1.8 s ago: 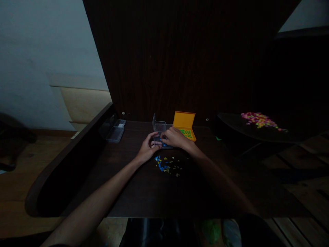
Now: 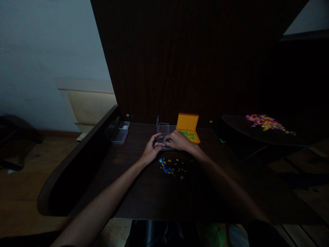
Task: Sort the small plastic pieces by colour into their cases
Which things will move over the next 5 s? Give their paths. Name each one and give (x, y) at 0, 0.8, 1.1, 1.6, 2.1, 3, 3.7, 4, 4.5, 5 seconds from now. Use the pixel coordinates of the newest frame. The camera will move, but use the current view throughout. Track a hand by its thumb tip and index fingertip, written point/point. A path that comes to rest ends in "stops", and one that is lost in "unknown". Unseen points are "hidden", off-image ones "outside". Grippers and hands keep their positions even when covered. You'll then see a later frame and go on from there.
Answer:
small blue plastic piece: hidden hidden (172, 169) (171, 168) (173, 152) (165, 143) (166, 143) (165, 143) hidden hidden
right hand: (166, 143)/(164, 143) (174, 163)/(172, 164) (173, 171)/(172, 169) (172, 169)/(172, 168) (173, 151)/(175, 152) (166, 144)/(163, 144) (169, 143)/(164, 144) (167, 143)/(164, 144) (172, 141)/(168, 142) (172, 168)/(169, 168)

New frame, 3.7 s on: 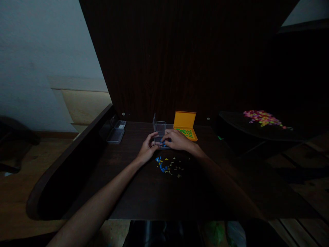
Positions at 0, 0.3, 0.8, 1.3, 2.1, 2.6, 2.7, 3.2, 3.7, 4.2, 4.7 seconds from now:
small blue plastic piece: hidden hidden hidden (165, 167) (165, 165) (164, 143) (163, 142) (162, 140) (163, 142) (163, 144) hidden
right hand: (166, 141)/(161, 143) (164, 141)/(161, 143) (168, 140)/(164, 141) (168, 167)/(166, 167) (167, 167)/(166, 165) (165, 144)/(164, 143) (163, 144)/(162, 142) (163, 141)/(161, 141) (163, 144)/(162, 144) stops

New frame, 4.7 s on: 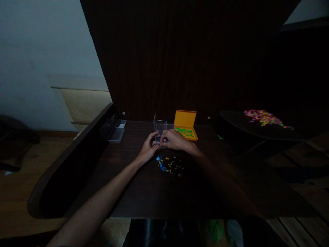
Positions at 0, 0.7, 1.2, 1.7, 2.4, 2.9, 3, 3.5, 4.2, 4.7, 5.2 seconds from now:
right hand: (162, 144)/(161, 144) (166, 141)/(163, 142) (163, 144)/(160, 144) (162, 145)/(162, 144) (163, 142)/(163, 142) (164, 142)/(163, 143) (164, 141)/(164, 142) (166, 160)/(163, 162) (165, 165)/(164, 167) (166, 167)/(161, 168) (167, 166)/(164, 166)

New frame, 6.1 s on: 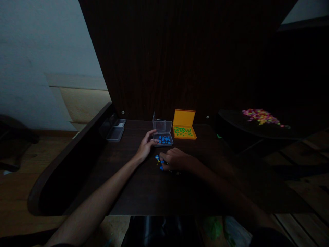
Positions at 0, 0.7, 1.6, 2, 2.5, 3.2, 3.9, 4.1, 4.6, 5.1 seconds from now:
bunch of small blue plastic pieces: (162, 161) (158, 141) (157, 142) hidden hidden hidden hidden hidden hidden hidden
right hand: (163, 168)/(162, 161) (158, 144)/(158, 141) (158, 142)/(155, 143) (160, 144)/(157, 145) (163, 144)/(159, 145) (164, 164)/(162, 165) (163, 170)/(162, 167) (164, 169)/(164, 168) (161, 170)/(160, 166) (162, 169)/(159, 167)

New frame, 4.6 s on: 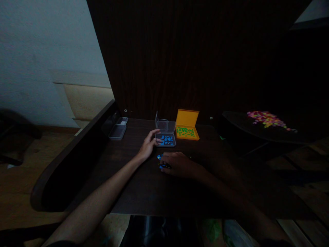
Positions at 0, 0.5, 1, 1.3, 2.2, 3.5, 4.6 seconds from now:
bunch of small blue plastic pieces: (161, 167) (162, 167) (163, 167) (163, 166) (165, 142) (161, 143) hidden
right hand: (163, 170)/(162, 166) (164, 169)/(161, 167) (163, 168)/(162, 168) (163, 167)/(162, 167) (164, 143)/(163, 142) (164, 142)/(157, 144) (164, 154)/(162, 156)

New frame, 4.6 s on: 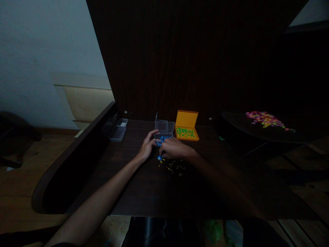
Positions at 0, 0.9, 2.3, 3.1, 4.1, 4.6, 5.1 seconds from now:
right hand: (165, 155)/(162, 157) (162, 142)/(162, 142) (162, 144)/(162, 144) (163, 158)/(161, 159) (164, 157)/(162, 158) (163, 161)/(161, 157) (163, 157)/(161, 157)

